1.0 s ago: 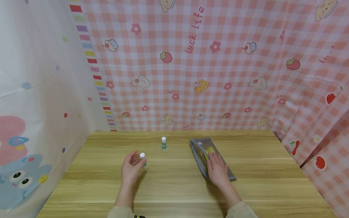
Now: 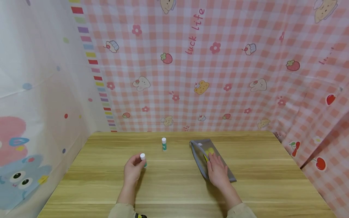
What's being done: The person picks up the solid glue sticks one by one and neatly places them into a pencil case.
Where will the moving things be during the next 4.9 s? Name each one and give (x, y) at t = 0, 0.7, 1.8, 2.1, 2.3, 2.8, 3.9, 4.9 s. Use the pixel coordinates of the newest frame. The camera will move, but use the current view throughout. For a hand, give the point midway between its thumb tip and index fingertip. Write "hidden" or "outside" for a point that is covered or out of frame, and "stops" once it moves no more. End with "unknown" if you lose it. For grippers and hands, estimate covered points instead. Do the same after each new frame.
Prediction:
green glue stick with white cap: (144, 160) (146, 162) (158, 164) (163, 164) (167, 164) (177, 165) (194, 165) (199, 164)
left hand: (145, 156) (146, 156) (158, 156) (163, 157) (166, 157) (176, 158) (192, 157) (197, 157)

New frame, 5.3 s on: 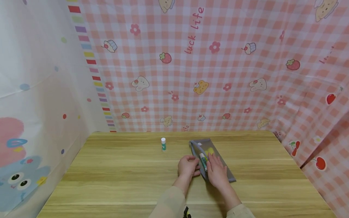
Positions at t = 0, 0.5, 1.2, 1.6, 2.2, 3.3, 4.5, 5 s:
left hand: (196, 157) (193, 157) (182, 153) (176, 152) (167, 149) (161, 142) (164, 140) (166, 142)

